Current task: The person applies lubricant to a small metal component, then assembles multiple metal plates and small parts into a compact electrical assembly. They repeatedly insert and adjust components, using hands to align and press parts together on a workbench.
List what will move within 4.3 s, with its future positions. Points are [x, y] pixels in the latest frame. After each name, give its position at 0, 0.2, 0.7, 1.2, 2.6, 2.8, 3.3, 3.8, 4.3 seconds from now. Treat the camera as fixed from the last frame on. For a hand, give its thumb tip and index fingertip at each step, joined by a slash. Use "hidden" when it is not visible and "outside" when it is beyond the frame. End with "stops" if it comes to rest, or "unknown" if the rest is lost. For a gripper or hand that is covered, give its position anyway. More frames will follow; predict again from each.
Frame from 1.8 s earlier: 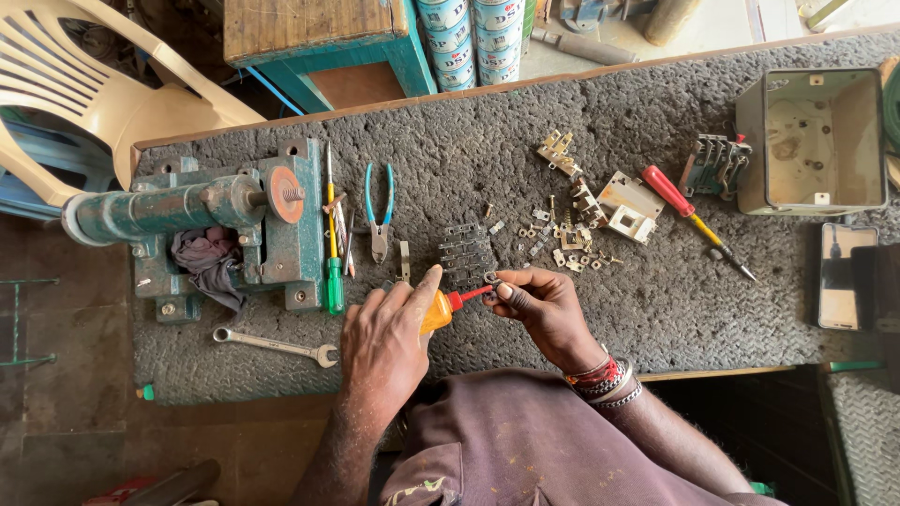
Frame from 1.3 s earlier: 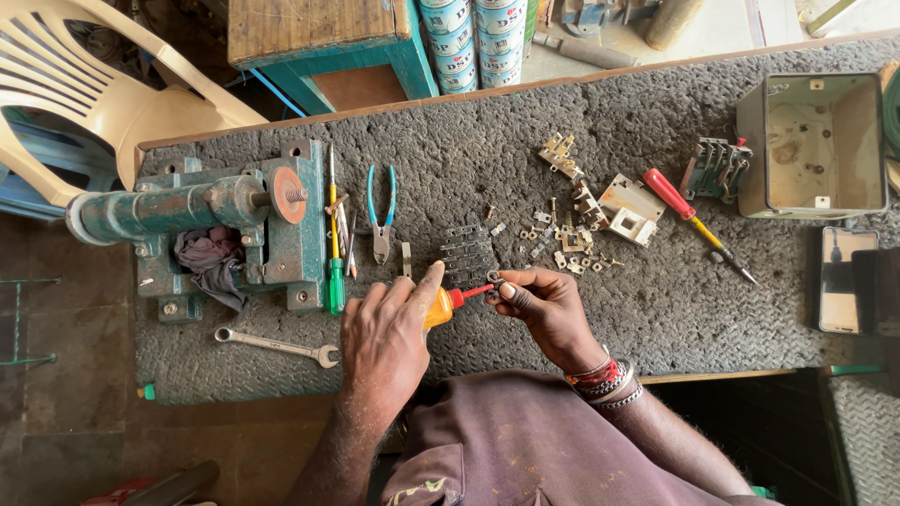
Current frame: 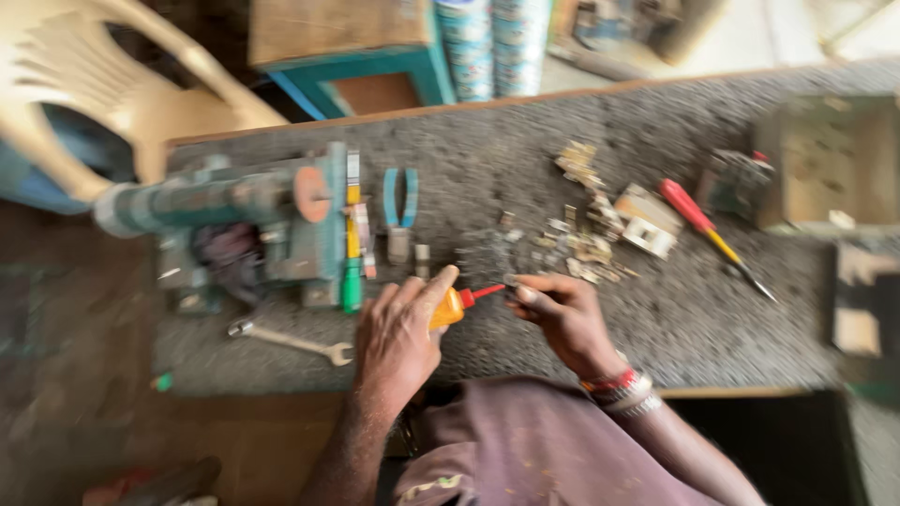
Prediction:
orange oil bottle with red nozzle: [449, 308] [371, 305] [286, 268] [287, 265] [266, 267] [275, 266] [269, 278] [226, 310] [233, 295]
small metal component with ring end: [510, 287] [533, 284] [504, 295] [496, 296] [492, 300] [492, 300] [499, 297] [479, 273] [434, 274]
left hand: [435, 330]/[445, 269] [404, 318]/[364, 277] [317, 283]/[290, 253] [318, 283]/[298, 248] [300, 281]/[277, 249] [307, 284]/[281, 249] [324, 274]/[293, 249] [281, 288]/[239, 282] [291, 277]/[245, 260]
right hand: [529, 292]/[518, 284] [550, 287]/[538, 279] [521, 297]/[511, 286] [514, 297]/[506, 286] [510, 301]/[501, 291] [511, 301]/[502, 290] [517, 299]/[507, 290] [496, 272]/[485, 259] [452, 277]/[442, 268]

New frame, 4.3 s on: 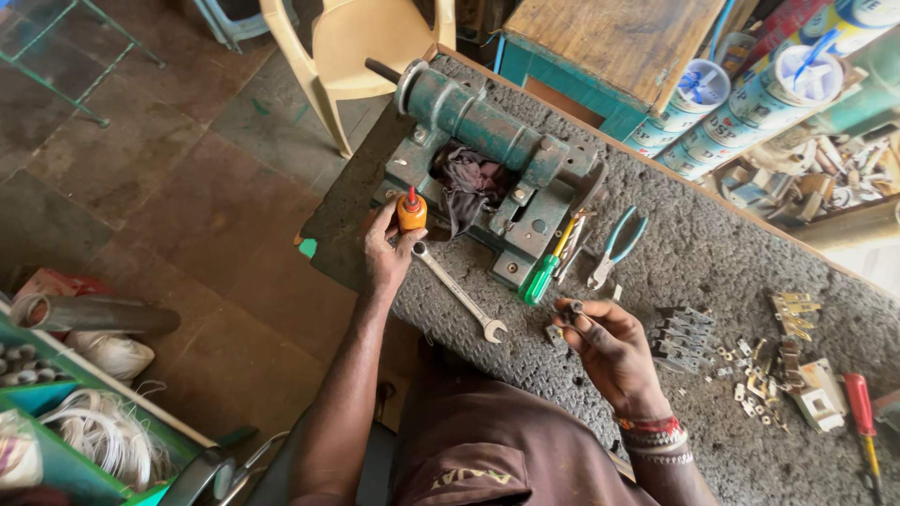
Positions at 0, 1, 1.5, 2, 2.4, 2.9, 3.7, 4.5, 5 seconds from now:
small metal component with ring end: [571, 309] [572, 254] [578, 253] [584, 253] [599, 287] [718, 399] hidden hidden hidden
black ribbed switch block: [683, 340] [683, 340] [683, 340] [683, 340] [683, 340] [652, 338] [645, 347] [645, 339] [645, 351]
left hand: [432, 224]/[407, 183] [437, 278]/[420, 262] [450, 288]/[441, 267] [448, 290]/[439, 268] [429, 285]/[419, 270] [615, 368]/[647, 291] [622, 385]/[628, 310] [614, 379]/[626, 311] [613, 380]/[626, 310]
right hand: [587, 322]/[583, 309] [582, 265]/[582, 245] [559, 253]/[539, 239] [600, 249]/[598, 243] [625, 311]/[612, 286] [724, 408]/[728, 397] [629, 385]/[625, 374] [615, 357]/[625, 347] [651, 349]/[642, 340]

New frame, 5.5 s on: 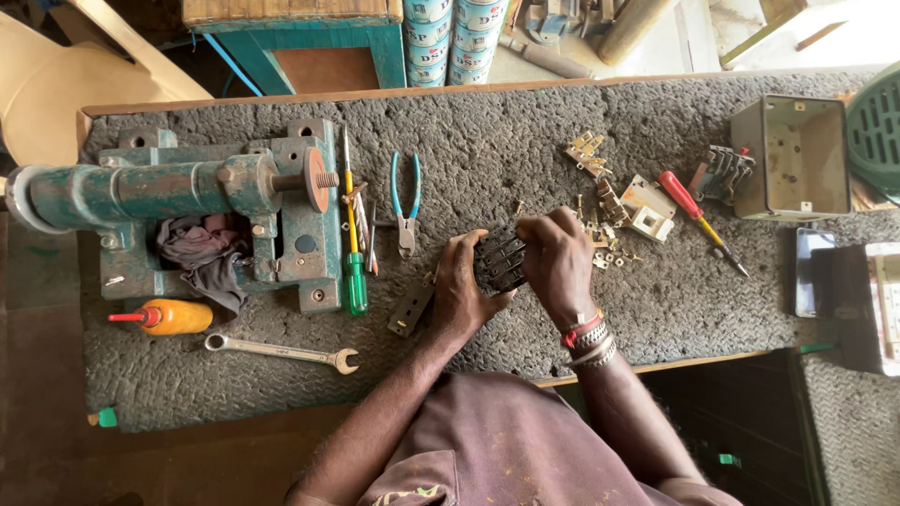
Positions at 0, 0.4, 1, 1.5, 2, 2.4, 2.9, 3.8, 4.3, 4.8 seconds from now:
small metal component with ring end: hidden hidden hidden hidden hidden hidden hidden [550, 237] [550, 256] hidden
black ribbed switch block: [502, 261] [486, 269] [482, 272] [482, 272] [502, 258] [490, 270] [493, 267] [502, 260] [498, 272] [499, 277]
left hand: [519, 283]/[481, 227] [520, 277]/[484, 226] [523, 296]/[484, 230] [525, 294]/[482, 226] [521, 288]/[486, 226] [530, 287]/[485, 223] [521, 285]/[484, 225] [507, 290]/[477, 227] [506, 297]/[480, 238] [516, 294]/[491, 237]
right hand: [523, 233]/[518, 235] [501, 242]/[496, 239] [498, 235]/[493, 239] [494, 246]/[490, 237] [529, 293]/[506, 291] [488, 256]/[481, 248] [504, 240]/[495, 227] [552, 230]/[551, 223] [556, 263]/[555, 248] [511, 248]/[507, 245]

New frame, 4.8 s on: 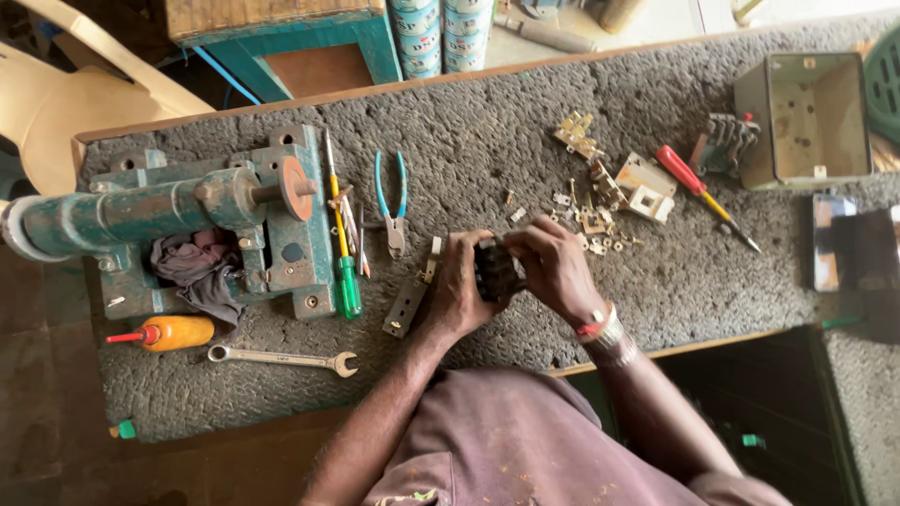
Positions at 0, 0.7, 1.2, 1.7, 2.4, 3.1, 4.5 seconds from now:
small metal component with ring end: hidden hidden hidden [578, 241] [542, 262] [541, 271] [556, 263]
left hand: [520, 283]/[488, 228] [518, 286]/[490, 226] [518, 277]/[490, 216] [511, 314]/[517, 227] [503, 297]/[484, 257] [494, 292]/[486, 251] [492, 292]/[485, 249]
right hand: [510, 237]/[505, 235] [513, 227]/[494, 225] [494, 239]/[477, 229] [591, 216]/[585, 213] [545, 266]/[546, 253] [552, 263]/[544, 256] [578, 264]/[573, 239]

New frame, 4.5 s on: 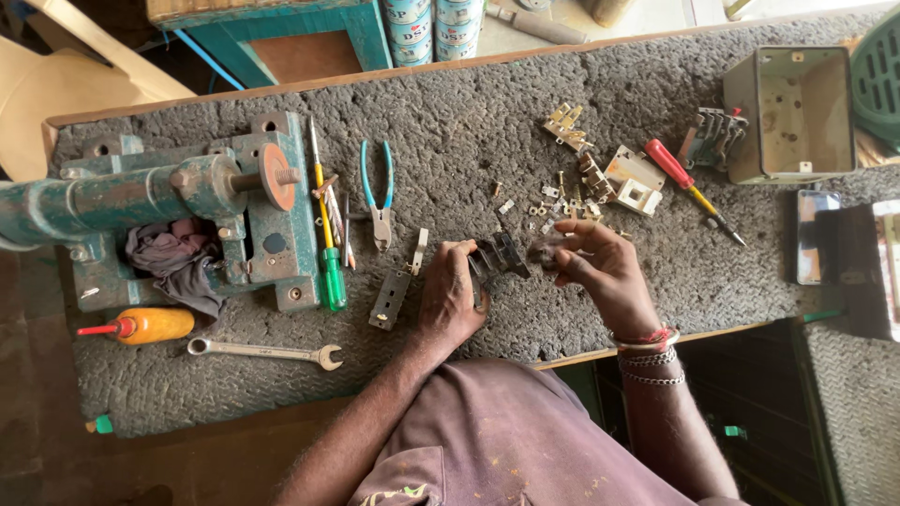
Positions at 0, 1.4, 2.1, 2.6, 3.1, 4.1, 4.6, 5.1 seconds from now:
black ribbed switch block: [496, 261] [472, 272] stops
crumpled purple-grey rag: [174, 259] [174, 259] [189, 258] [198, 271] [205, 262] [222, 236] [206, 241] [205, 244]
tangle of thin dark strips: hidden [393, 142] [353, 158] stops
left hand: [480, 285]/[473, 242] [350, 301]/[333, 283] [261, 267]/[226, 264] [281, 299]/[266, 285] [278, 311]/[255, 286] [327, 248]/[322, 257] [310, 236]/[316, 253] [331, 270]/[322, 254]
right hand: [567, 257]/[562, 232] [411, 136]/[422, 139] [429, 252]/[411, 229] [305, 278]/[300, 293] [312, 285]/[316, 281] [340, 264]/[343, 262] [302, 266]/[305, 263] [356, 235]/[352, 261]

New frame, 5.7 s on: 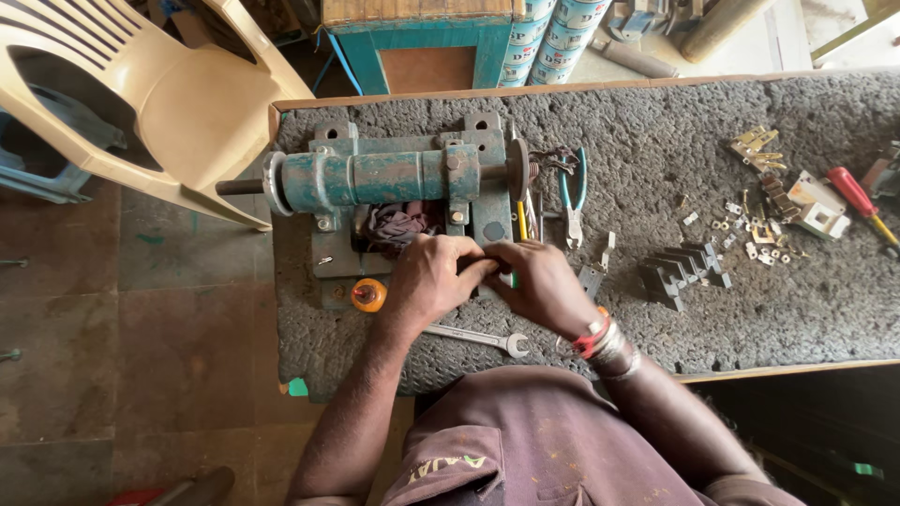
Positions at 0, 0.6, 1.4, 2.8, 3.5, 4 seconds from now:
small dark scrap of cloth: hidden hidden [518, 355] [532, 220] [719, 273] [653, 279]
left hand: [489, 261]/[482, 259] [478, 257]/[468, 262] [454, 210]/[459, 219] [451, 288]/[441, 266] [651, 306]/[629, 231] [616, 284]/[611, 251]
right hand: [485, 281]/[487, 258] [478, 281]/[484, 273] [510, 341]/[528, 345] [544, 197]/[524, 211] [756, 273]/[717, 256] [652, 302]/[658, 257]

